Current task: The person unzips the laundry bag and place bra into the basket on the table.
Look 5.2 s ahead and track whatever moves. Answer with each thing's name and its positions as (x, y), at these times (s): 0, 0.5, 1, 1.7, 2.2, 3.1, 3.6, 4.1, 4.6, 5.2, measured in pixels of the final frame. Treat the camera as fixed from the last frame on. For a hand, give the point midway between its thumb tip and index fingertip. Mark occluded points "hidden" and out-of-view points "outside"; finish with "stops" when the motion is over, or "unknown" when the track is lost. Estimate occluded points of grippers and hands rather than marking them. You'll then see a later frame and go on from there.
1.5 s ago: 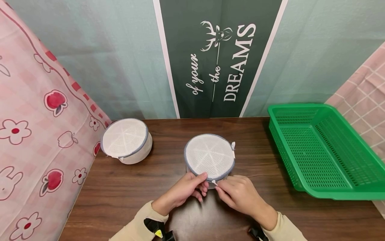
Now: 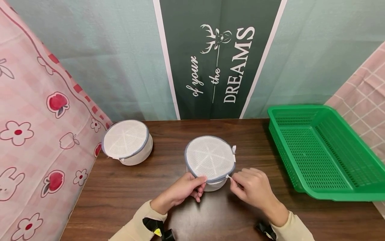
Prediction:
left hand: (208, 186) (207, 186) (206, 188) (209, 188) (205, 186) (184, 163) (189, 163) stops
right hand: (242, 184) (247, 180) (250, 176) (250, 176) (250, 175) (242, 172) (208, 174) (199, 182) (199, 180) (200, 178)

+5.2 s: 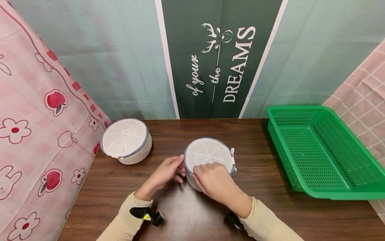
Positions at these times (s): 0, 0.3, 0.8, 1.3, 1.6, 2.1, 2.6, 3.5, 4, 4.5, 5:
right hand: (200, 177) (201, 176) (204, 171) (219, 159) (231, 155) (248, 149) (263, 151) (277, 167) (279, 177) (274, 181) (273, 177)

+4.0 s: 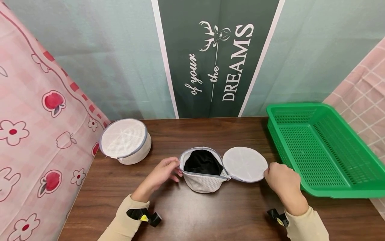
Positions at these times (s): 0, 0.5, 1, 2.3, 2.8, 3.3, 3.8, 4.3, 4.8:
left hand: (183, 168) (184, 168) (185, 168) (185, 169) (187, 170) (188, 170) (189, 171) (190, 172) (192, 172)
right hand: (278, 176) (274, 180) (272, 176) (228, 172) (224, 175) (221, 173) (219, 173) (218, 172) (218, 183)

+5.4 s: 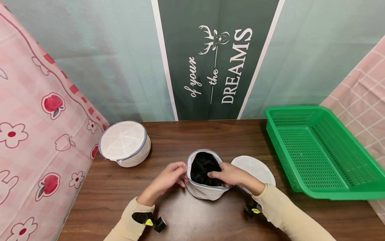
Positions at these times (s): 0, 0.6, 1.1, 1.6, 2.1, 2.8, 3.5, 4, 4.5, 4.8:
black bra: (206, 169) (205, 170) (205, 169) (206, 168) (208, 167) (214, 163) (221, 159) (227, 154) (238, 147) (249, 137)
right hand: (219, 180) (216, 178) (218, 176) (221, 175) (225, 172) (229, 164) (235, 158) (241, 153) (253, 148) (264, 140)

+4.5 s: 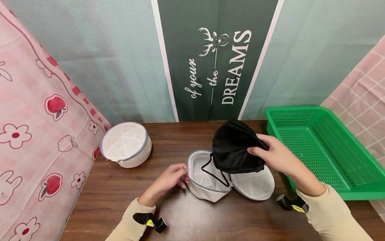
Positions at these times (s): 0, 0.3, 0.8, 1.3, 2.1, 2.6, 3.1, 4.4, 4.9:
black bra: (238, 147) (249, 137) (273, 119) (295, 116) (322, 112) (308, 123) (297, 132) (291, 136) (292, 136)
right hand: (252, 148) (264, 140) (290, 124) unknown

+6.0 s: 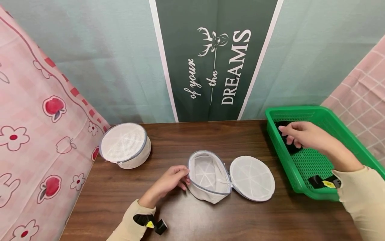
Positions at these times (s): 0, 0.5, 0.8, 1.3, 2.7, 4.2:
white mesh laundry bag: (210, 176) (211, 176) (210, 177) (210, 177) (208, 172) (206, 148)
left hand: (193, 178) (194, 178) (194, 178) (194, 179) (194, 179) (194, 156)
right hand: (287, 133) (261, 159) (250, 171) (235, 195) (232, 192) (226, 159)

